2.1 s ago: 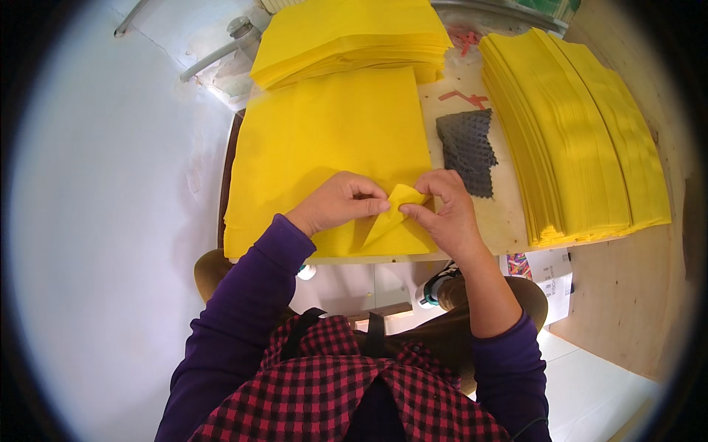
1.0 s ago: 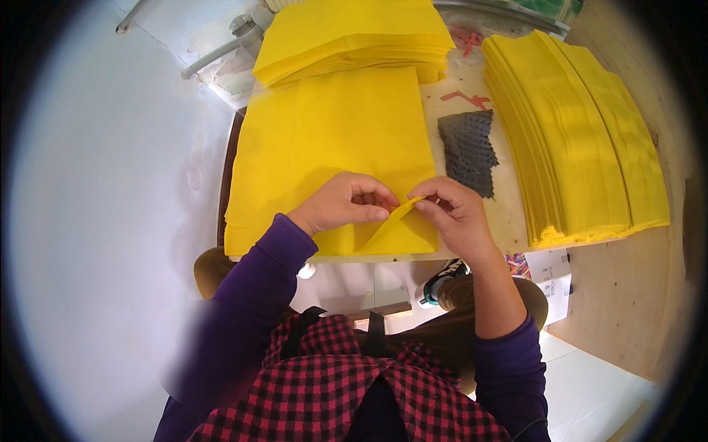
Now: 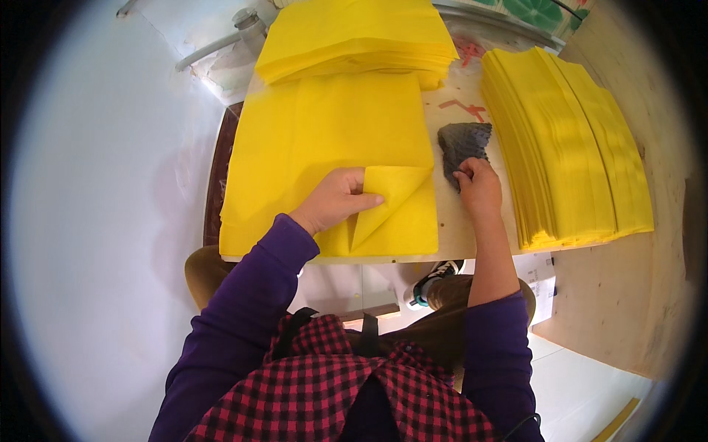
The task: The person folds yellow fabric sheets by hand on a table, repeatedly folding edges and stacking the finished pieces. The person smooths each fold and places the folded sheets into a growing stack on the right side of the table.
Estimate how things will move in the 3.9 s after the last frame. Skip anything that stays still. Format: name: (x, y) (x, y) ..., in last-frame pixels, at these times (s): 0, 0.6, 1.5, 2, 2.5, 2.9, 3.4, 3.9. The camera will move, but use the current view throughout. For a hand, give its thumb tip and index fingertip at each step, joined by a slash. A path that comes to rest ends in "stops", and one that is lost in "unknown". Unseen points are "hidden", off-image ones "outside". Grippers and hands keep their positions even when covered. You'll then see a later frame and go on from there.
left hand: (378, 201)/(386, 190) (380, 197)/(389, 193) (376, 183)/(385, 187) (379, 183)/(377, 195) (380, 188)/(376, 198) (378, 189)/(377, 197) (382, 189)/(376, 202) (380, 188)/(383, 195)
right hand: (459, 174)/(464, 172) (387, 202)/(408, 204) (404, 215)/(418, 216) (425, 194)/(435, 191) (410, 207)/(423, 201) (408, 195)/(412, 152) (399, 199)/(411, 174) (402, 198)/(411, 174)

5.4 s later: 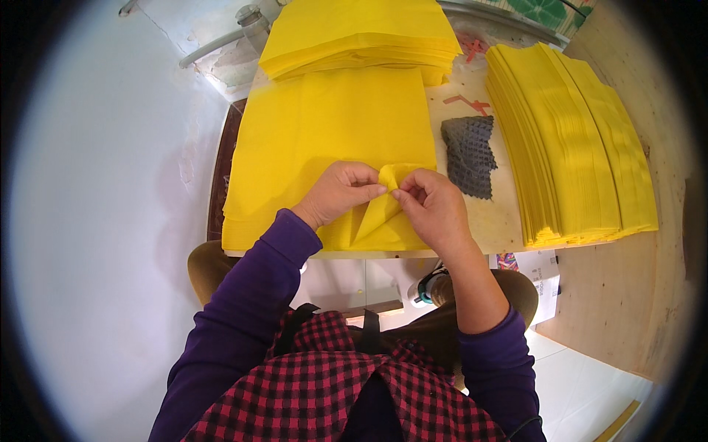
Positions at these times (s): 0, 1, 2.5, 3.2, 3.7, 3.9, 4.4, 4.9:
bunch of yellow fabric sheets: (333, 152) (333, 152) (332, 158) (330, 152) (332, 150) (332, 148) (318, 149) (320, 144)
left hand: (383, 189)/(380, 194) (384, 188)/(377, 192) (317, 227)/(326, 184) (313, 224)/(331, 195) (249, 233)/(263, 208) (239, 225)/(242, 205) (241, 215)/(241, 193) (236, 184)/(239, 169)
right hand: (397, 195)/(408, 193) (405, 195)/(403, 179) (428, 196)/(420, 179) (429, 178)/(425, 171) (434, 183)/(430, 178) (431, 179)/(431, 173) (435, 169)/(435, 165) (441, 156)/(439, 141)

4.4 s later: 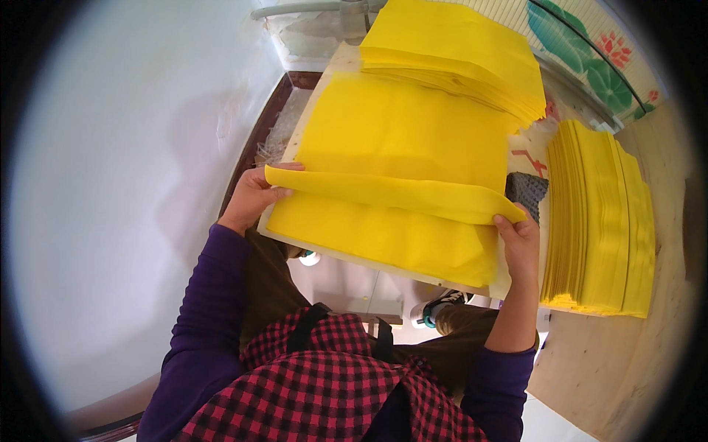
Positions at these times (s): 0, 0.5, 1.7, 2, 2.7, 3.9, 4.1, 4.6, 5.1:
bunch of yellow fabric sheets: (398, 157) (401, 153) (407, 148) (406, 143) (397, 139) (386, 148) (390, 147) stops
left hand: (289, 195)/(297, 172) (294, 160)/(302, 146) (301, 151)/(311, 147) (306, 149)/(314, 146) (322, 156)/(327, 145) (294, 119)/(319, 131) (308, 129)/(323, 135) (315, 152)/(323, 144) (301, 175)/(306, 166)
right hand: (496, 214)/(496, 210) (503, 203)/(503, 189) (512, 211)/(519, 210) (527, 211)/(530, 205) (467, 202)/(480, 181) (457, 270)/(467, 257) (463, 275)/(477, 261) (505, 224)/(524, 188) (492, 218)/(495, 156)

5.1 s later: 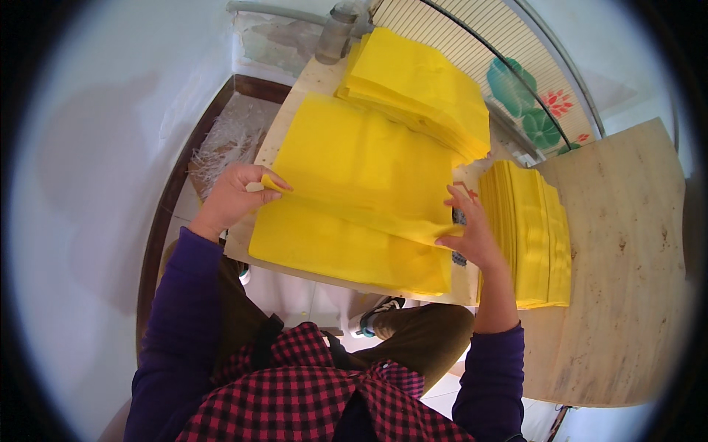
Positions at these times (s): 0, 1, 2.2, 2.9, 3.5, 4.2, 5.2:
bunch of yellow fabric sheets: (365, 173) (360, 195) (363, 195) (370, 179) stops
left hand: (276, 196)/(282, 187) (276, 216)/(284, 163) (284, 207)/(287, 159) (280, 191)/(280, 181) (277, 180)/(270, 184) (274, 175)/(269, 180) (269, 166)/(269, 171)
right hand: (441, 240)/(448, 192) (446, 256)/(459, 231) (447, 253)/(454, 232) (445, 232)/(445, 223) (446, 229)/(444, 223) (451, 222)/(444, 221) (448, 230)/(447, 226)

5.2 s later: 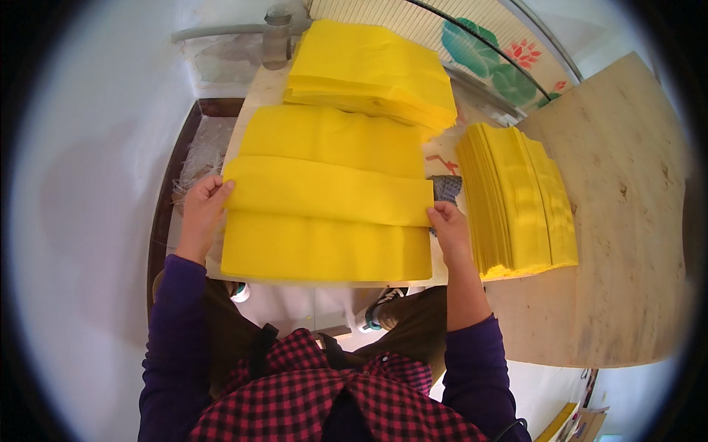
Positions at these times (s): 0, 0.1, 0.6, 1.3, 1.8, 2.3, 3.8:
left hand: (230, 184)/(232, 188) (230, 182)/(231, 187) (231, 192)/(228, 197) (235, 193)/(228, 196) (235, 191)/(225, 193) (240, 192)/(232, 192) (320, 205)/(324, 178)
right hand: (429, 208)/(428, 204) (428, 208)/(429, 201) (428, 211)/(434, 200) (424, 216)/(431, 201) (424, 216)/(431, 201) (437, 208)/(442, 194) (376, 204)/(405, 180)

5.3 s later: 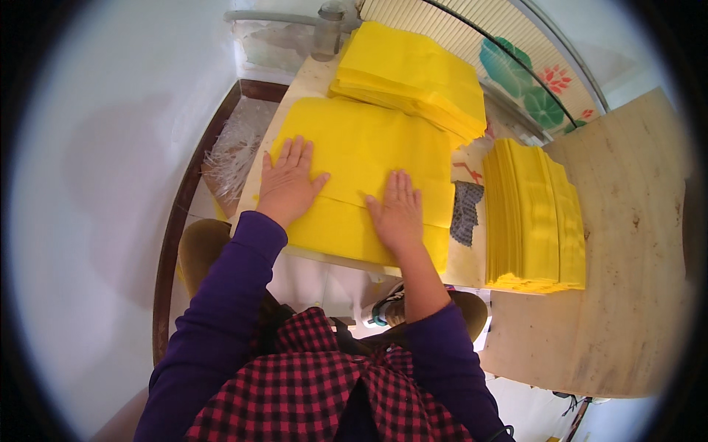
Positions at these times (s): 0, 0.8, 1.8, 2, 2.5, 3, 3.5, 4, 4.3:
right hand: (367, 198)/(395, 172) (424, 216)/(446, 197) (449, 211)/(442, 217) (446, 216)/(440, 223) (453, 212)/(443, 219) (450, 169)/(444, 173) (449, 164)/(446, 164) stops

